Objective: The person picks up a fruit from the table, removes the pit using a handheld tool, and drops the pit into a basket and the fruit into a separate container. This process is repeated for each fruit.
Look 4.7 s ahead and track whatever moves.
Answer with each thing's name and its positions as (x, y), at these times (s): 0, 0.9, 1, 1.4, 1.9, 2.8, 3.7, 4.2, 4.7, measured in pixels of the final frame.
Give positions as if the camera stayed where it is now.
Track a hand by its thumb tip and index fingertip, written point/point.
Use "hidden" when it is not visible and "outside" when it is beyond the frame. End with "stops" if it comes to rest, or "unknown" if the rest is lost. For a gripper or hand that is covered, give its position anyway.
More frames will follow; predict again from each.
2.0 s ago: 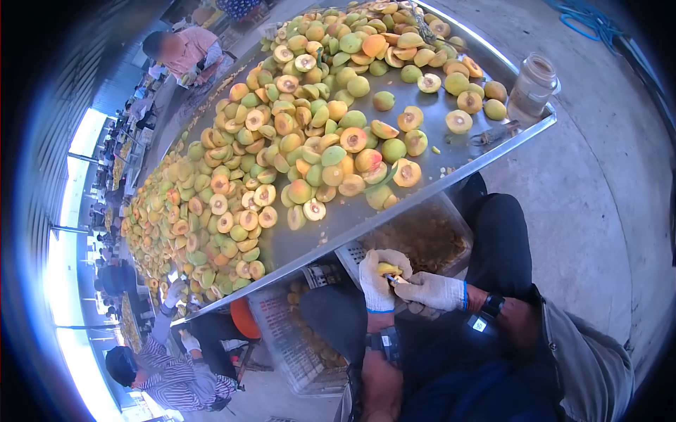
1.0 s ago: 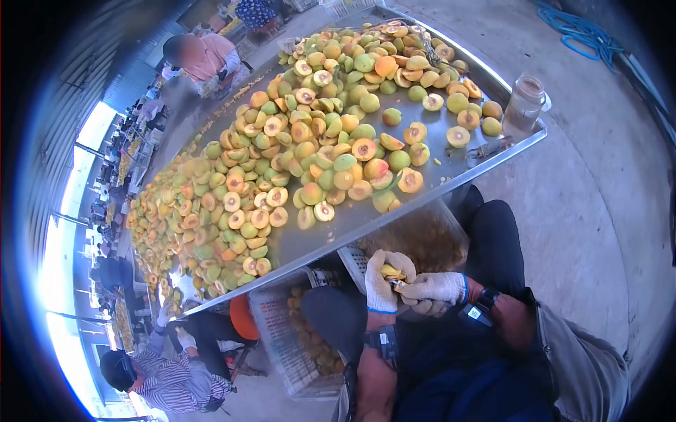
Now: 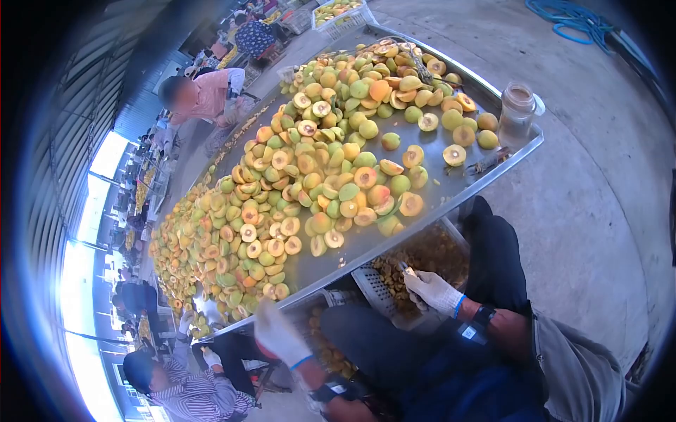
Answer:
metal pitting tool: (409, 271) (422, 262) (415, 267) (412, 272) (408, 285) (410, 289) (405, 307) (407, 308) (414, 296)
peach half with leaf: (390, 225) (363, 242) (368, 254) (372, 262) (397, 281) (401, 282) (399, 295) (408, 302) (408, 285)
left hand: (268, 306)/(268, 300) (353, 244)/(363, 235) (354, 253)/(367, 243) (353, 262)/(366, 243) (376, 274)/(394, 260) (379, 270)/(399, 265) (372, 277)/(409, 287) (394, 281)/(421, 295) (386, 264)/(414, 275)
right hand: (406, 275)/(411, 292) (418, 270)/(418, 279) (414, 277)/(417, 281) (413, 286)/(414, 283) (410, 293)/(415, 285) (410, 298)/(415, 285) (401, 314)/(410, 336) (411, 313)/(423, 331) (411, 303)/(417, 306)

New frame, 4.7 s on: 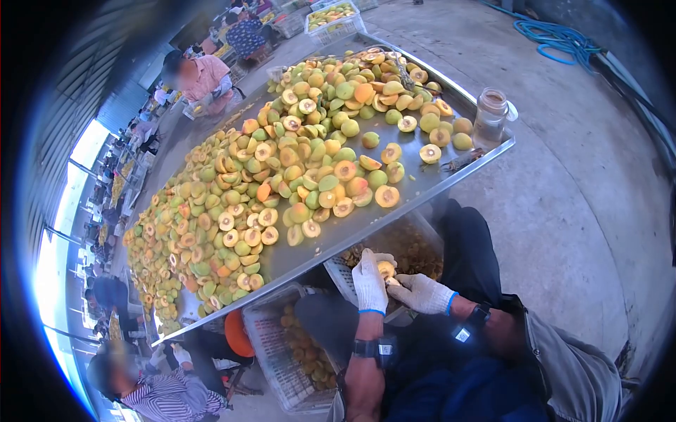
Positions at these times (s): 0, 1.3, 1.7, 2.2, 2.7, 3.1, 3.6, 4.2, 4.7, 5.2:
metal pitting tool: (392, 281) (388, 270) (400, 271) (407, 249) (424, 238) (406, 261) (404, 261) (401, 263) (397, 271) (395, 280)
orange peach half: (387, 196) (387, 196) (387, 196) (387, 196) (392, 187) (369, 249) (387, 260) (390, 260) (388, 264) (386, 270)
left hand: (365, 248)/(392, 260) (276, 289)/(277, 282) (394, 263)/(394, 256) (382, 201)/(372, 201) (396, 188)/(385, 185) (362, 245)/(370, 235) (369, 251)/(380, 240) (365, 251)/(383, 244) (362, 252)/(385, 250) (359, 256)/(385, 258)
right hand: (389, 286)/(394, 292) (397, 262)/(388, 289) (405, 265)/(402, 293) (409, 250)/(402, 274) (428, 237)/(416, 257) (406, 267)/(402, 274) (404, 268)/(404, 266) (402, 271)/(406, 257) (398, 280)/(403, 265) (395, 286)/(397, 274)

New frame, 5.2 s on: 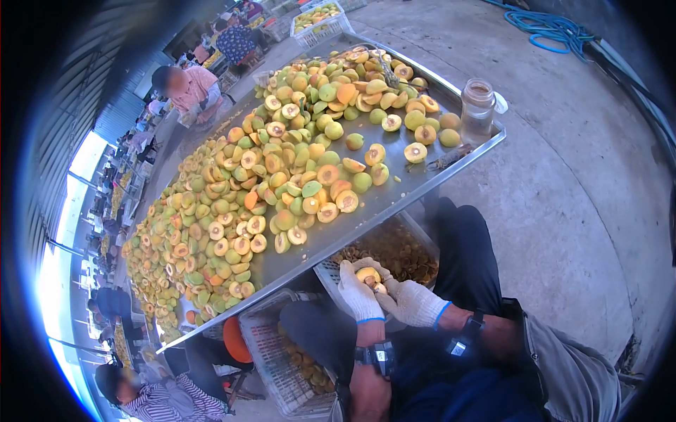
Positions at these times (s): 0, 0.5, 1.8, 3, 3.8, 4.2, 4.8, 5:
metal pitting tool: (378, 287) (381, 290) (385, 278) (374, 282) (362, 275) (361, 277) (360, 286) (359, 286)
orange peach half: (369, 277) (371, 278) (306, 300) hidden hidden hidden hidden hidden
pale peach half: (297, 235) (297, 235) (297, 235) (306, 255) (346, 274) (347, 276) (348, 283) (346, 284)
left hand: (341, 264)/(368, 265) (345, 262)/(375, 267) (309, 290)/(305, 285) (307, 255)/(308, 245) (324, 270)/(343, 257) (331, 269)/(349, 260) (333, 275)/(347, 268) (331, 275)/(347, 268)
right hand: (377, 294)/(382, 281) (378, 297)/(383, 294) (390, 269)/(395, 297) (376, 285)/(381, 298) (364, 285)/(371, 277) (361, 283)/(361, 274) (360, 293)/(358, 283) (360, 294)/(361, 288)

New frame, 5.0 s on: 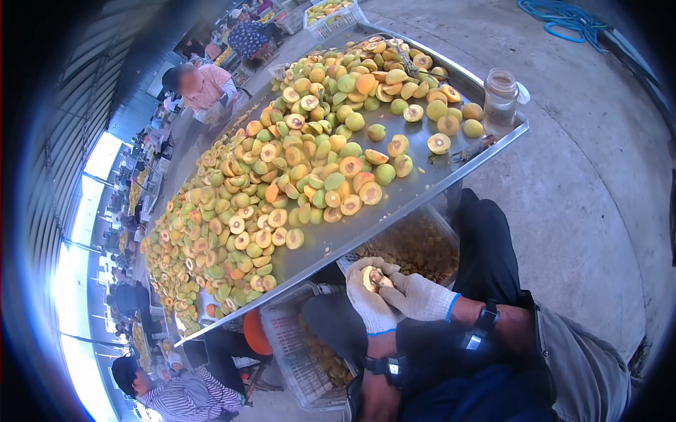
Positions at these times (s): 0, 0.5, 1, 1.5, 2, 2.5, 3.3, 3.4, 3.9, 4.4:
metal pitting tool: (383, 281) (383, 286) (387, 287) (391, 286) (396, 286) (397, 294) (406, 270) (406, 267) (400, 273) (404, 268)
pale peach half: (371, 279) (370, 281) (378, 279) (387, 278) (393, 276) (394, 281) (372, 278) (359, 281) hidden hidden
left hand: (356, 269)/(372, 262) (343, 268)/(376, 271) (355, 260)/(390, 273) (361, 256)/(395, 271) (369, 251)/(399, 268) (380, 254)/(406, 280) (343, 263)/(374, 262) (327, 270)/(361, 265) (281, 314)/(276, 309) (394, 272)/(382, 260)
right hand: (384, 289)/(385, 282) (383, 294)/(386, 299) (387, 291)/(404, 315) (393, 290)/(414, 312) (399, 288)/(414, 307) (401, 291)/(416, 310) (405, 278)/(413, 275) (404, 273)/(408, 281) (400, 282)/(403, 271) (408, 278)/(407, 264)

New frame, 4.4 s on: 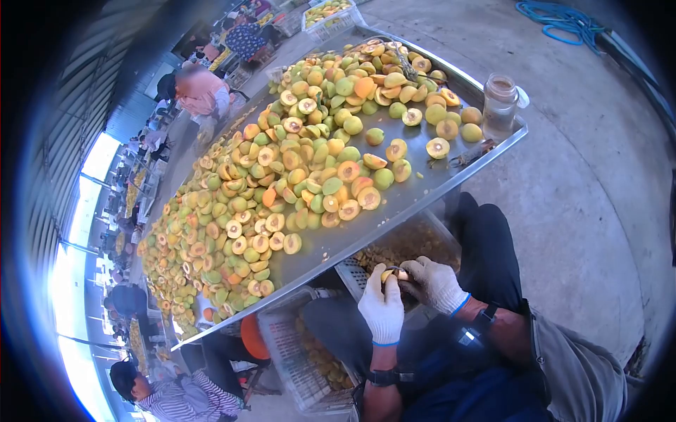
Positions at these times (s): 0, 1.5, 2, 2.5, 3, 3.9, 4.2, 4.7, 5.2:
metal pitting tool: (402, 274) (394, 275) (391, 282) (388, 286) (392, 289) (398, 296) stops
yellow-green peach half: (293, 244) (348, 272) (376, 282) (372, 288) (379, 288) (388, 287) (389, 286) (388, 287) (396, 290)
left hand: (393, 278)/(381, 267) (335, 270)/(345, 252) (349, 280)/(369, 262) (348, 279)/(370, 267) (358, 278)/(373, 268) (357, 268)/(393, 270) (360, 265)/(396, 269) (354, 268)/(395, 269) (368, 265)/(407, 275)
right hand: (407, 284)/(406, 270) (396, 285)/(399, 285) (391, 292)/(397, 286) (385, 295)/(398, 280) (389, 298)/(395, 288) (395, 303)/(406, 326) (396, 303)/(403, 323) (394, 304)/(408, 325) (399, 304)/(420, 323)

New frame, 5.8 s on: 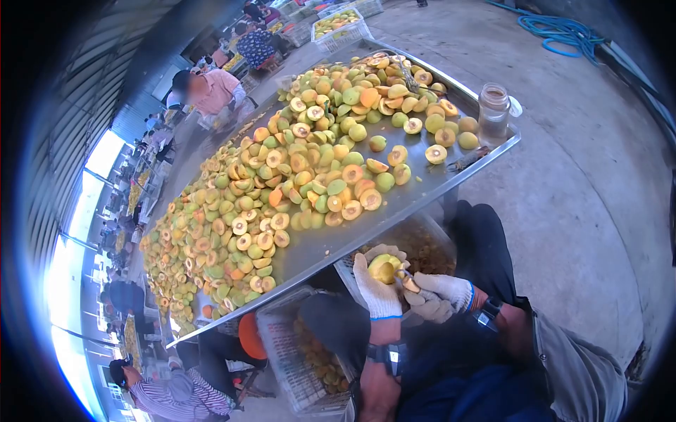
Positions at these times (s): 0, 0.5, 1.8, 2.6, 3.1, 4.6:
metal pitting tool: (408, 282) (402, 266) (404, 265) (385, 271) (385, 273) (389, 286)
yellow peach half: (335, 204) (335, 204) (353, 254) (373, 268) (374, 266) (378, 278)
left hand: (355, 257)/(384, 251) (254, 306)/(247, 306) (338, 261)/(346, 243) (352, 258)/(369, 250) (346, 258)/(370, 248) (344, 264)/(384, 266)
right hand: (410, 277)/(422, 300) (406, 261)/(411, 287) (402, 272)/(405, 283) (385, 277)/(390, 277) (384, 281)/(391, 270) (386, 293)/(403, 317)

